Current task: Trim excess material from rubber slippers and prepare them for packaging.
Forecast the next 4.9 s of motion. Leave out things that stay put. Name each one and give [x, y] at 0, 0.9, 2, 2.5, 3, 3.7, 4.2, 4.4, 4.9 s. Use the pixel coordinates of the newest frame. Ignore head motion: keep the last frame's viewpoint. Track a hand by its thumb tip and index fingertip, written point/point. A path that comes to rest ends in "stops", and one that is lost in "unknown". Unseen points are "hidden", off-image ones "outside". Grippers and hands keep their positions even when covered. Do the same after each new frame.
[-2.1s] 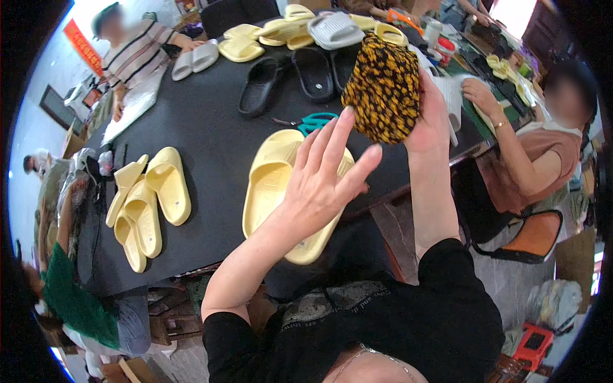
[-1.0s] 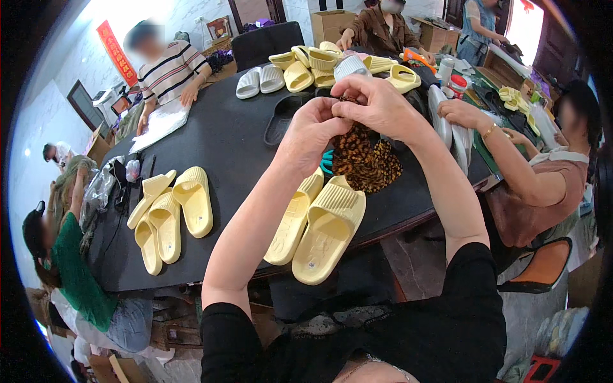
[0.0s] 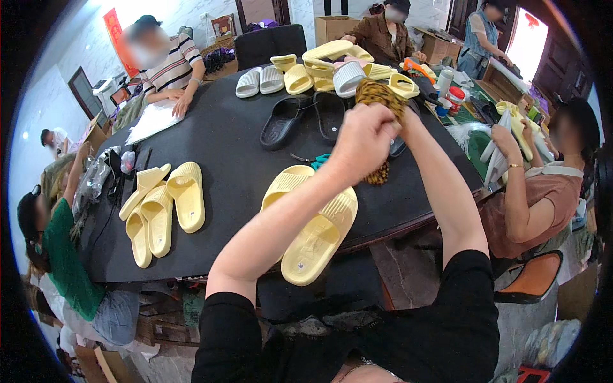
teal-handled scissors: [317, 161] [317, 161] [317, 161] [334, 159] [346, 153] [335, 198] [323, 191] [302, 175] [290, 169]
pair of yellow slippers: [308, 222] [308, 222] [308, 222] [318, 215] [295, 203] [284, 220] [281, 219] [280, 218] [286, 220]
left hand: [393, 125]/[388, 120] [441, 147]/[438, 146] [457, 257]/[463, 240] [320, 228]/[311, 214] [291, 217]/[292, 209] [275, 243]/[274, 229] [277, 245]/[275, 226] [278, 244]/[276, 228] [280, 247]/[279, 230]
right hand: [363, 113]/[353, 105] [403, 61]/[395, 59] [374, 111]/[371, 105] [351, 168]/[342, 152] [369, 175]/[358, 150] [362, 228]/[347, 199] [360, 219]/[341, 195] [344, 206]/[326, 180] [316, 192]/[298, 173]

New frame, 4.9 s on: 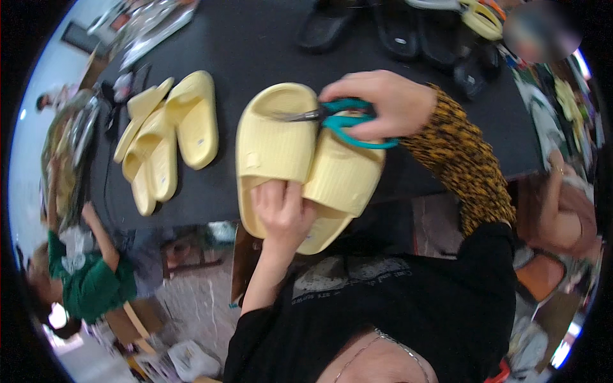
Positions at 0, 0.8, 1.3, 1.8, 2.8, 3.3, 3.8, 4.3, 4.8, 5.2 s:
teal-handled scissors: [333, 116] [321, 90] [326, 82] [325, 62] [344, 73] [353, 80] [351, 81] [350, 80] [351, 79] [384, 183]
pair of yellow slippers: [308, 167] [311, 164] [313, 172] [347, 155] [463, 13] stops
pair of yellow slippers: [150, 163] [150, 163] [150, 163] [150, 163] [150, 163] [150, 163] [155, 161] [156, 176] [191, 182] [283, 171]
left hand: [298, 196]/[296, 176] [287, 187]/[281, 171] [287, 181]/[289, 169] [301, 151]/[307, 134] [464, 18]/[451, 7] [288, 32]/[282, 26] [154, 149]/[147, 155] [148, 161]/[145, 165] [183, 195]/[178, 196] [270, 193]/[267, 177]
right hand: [352, 130]/[326, 100] [325, 101]/[314, 77] [328, 92]/[319, 75] [330, 74]/[324, 66] [351, 101]/[342, 91] [348, 81]/[342, 71] [351, 83]/[344, 74] [348, 85]/[342, 74] [350, 88]/[344, 67] [383, 221]/[380, 160]

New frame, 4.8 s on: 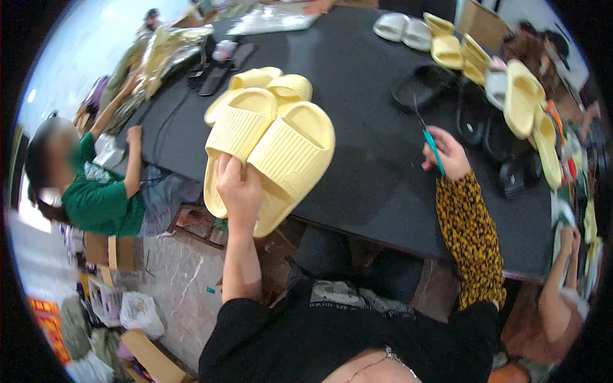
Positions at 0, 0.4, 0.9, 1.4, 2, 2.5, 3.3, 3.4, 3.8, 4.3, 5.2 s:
teal-handled scissors: [429, 142] [426, 235] [427, 256] [424, 241] [420, 216] [406, 196] [435, 187] [435, 188] [435, 186] [436, 188] [435, 171]
pair of yellow slippers: [266, 158] [351, 190] [360, 198] [361, 196] [357, 197] [353, 196] [358, 198] stops
left hand: [250, 165]/[246, 164] [329, 203]/[337, 188] [339, 210]/[346, 194] [347, 209]/[348, 194] [348, 216]/[351, 200] [346, 218]/[352, 205] [349, 219]/[352, 204] stops
right hand: [425, 149]/[426, 130] [412, 267]/[429, 215] [418, 276]/[431, 238] [417, 260]/[427, 225] [423, 234]/[429, 199] [413, 212]/[413, 178] [439, 203]/[442, 170] [441, 204]/[443, 171] [443, 203]/[438, 169] [445, 205]/[438, 171] [439, 190]/[435, 159]

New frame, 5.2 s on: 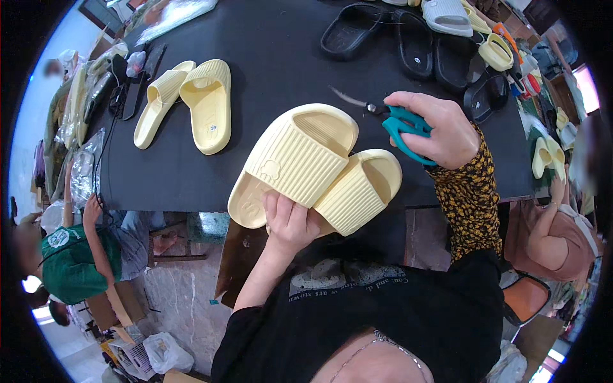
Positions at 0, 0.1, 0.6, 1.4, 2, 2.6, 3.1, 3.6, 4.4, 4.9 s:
teal-handled scissors: [393, 118] [401, 111] [434, 147] [503, 198] [492, 189] [444, 132] [376, 89] [373, 97] [377, 107] [375, 103]
pair of yellow slippers: [313, 172] [311, 172] [314, 176] [490, 108] [494, 118] stops
pair of yellow slippers: [188, 104] [188, 104] [188, 104] [188, 104] [188, 104] [188, 106] [234, 100] [276, 78] [288, 77] [288, 76]
left hand: [313, 199]/[309, 182] [308, 195]/[306, 177] [301, 190]/[300, 180] [490, 92]/[485, 90] [460, 140]/[465, 123] [193, 91]/[155, 89] [228, 84]/[223, 86] [258, 89]/[261, 79] [261, 102]/[269, 84] [262, 96]/[269, 80]
right hand: [403, 137]/[390, 103] [411, 132]/[401, 100] [431, 156]/[436, 134] [496, 198]/[509, 186] [486, 191]/[499, 175] [431, 140]/[439, 102] [371, 100]/[368, 74] [368, 115]/[371, 83] [377, 128]/[375, 91] [379, 120]/[373, 89]

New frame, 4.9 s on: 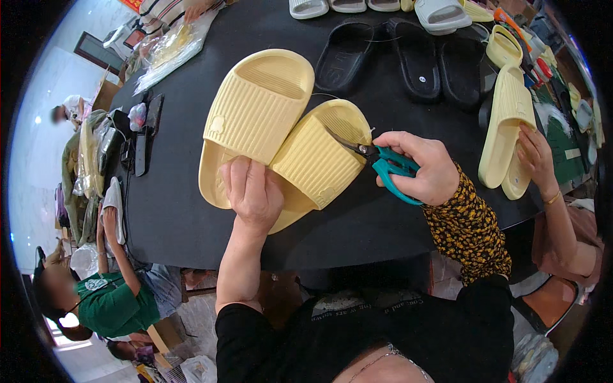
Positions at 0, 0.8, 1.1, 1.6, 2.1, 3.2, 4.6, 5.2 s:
teal-handled scissors: [381, 158] [394, 142] [386, 151] [389, 146] [391, 141] [398, 129] [393, 123] [399, 112]
pair of yellow slippers: [284, 140] [320, 164] [314, 157] [320, 161] [319, 163] [319, 167] [320, 167] [314, 160]
left hand: [260, 167]/[263, 154] [303, 189]/[311, 171] [293, 183]/[300, 164] [301, 187]/[309, 168] [302, 187]/[309, 169] [293, 169]/[291, 165] [312, 163]/[309, 159] [302, 144]/[290, 152]
right hand: [388, 175]/[378, 142] [396, 161]/[396, 125] [391, 166]/[390, 132] [389, 163]/[390, 131] [390, 156]/[391, 124] [395, 143]/[397, 113] [388, 130]/[395, 106] [390, 123]/[399, 96]

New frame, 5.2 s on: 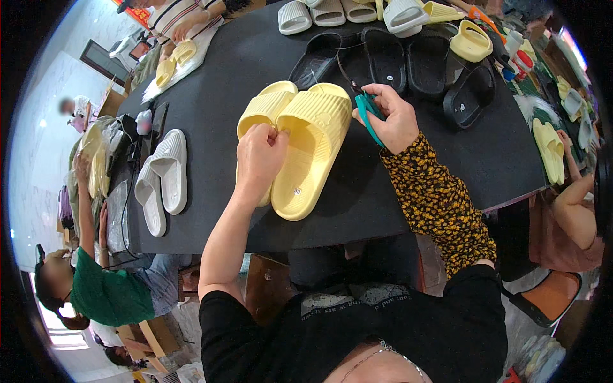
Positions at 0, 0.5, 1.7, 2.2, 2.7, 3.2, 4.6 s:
teal-handled scissors: [364, 102] [363, 102] [377, 116] [366, 101] [338, 118] [355, 114] [437, 107]
pair of yellow slippers: [292, 146] [317, 161] [312, 160] [328, 157] [344, 136] [353, 134] [500, 106]
left hand: [283, 134]/[273, 141] [298, 148]/[298, 156] [281, 131]/[269, 113] [276, 133]/[281, 128] [288, 122]/[296, 127] [294, 127]/[302, 134] [221, 120]/[214, 116]
right hand: [356, 112]/[364, 89] [358, 110]/[365, 90] [371, 115]/[370, 94] [359, 112]/[366, 86] [340, 138]/[342, 105] [365, 126]/[360, 101] [427, 111]/[423, 80]

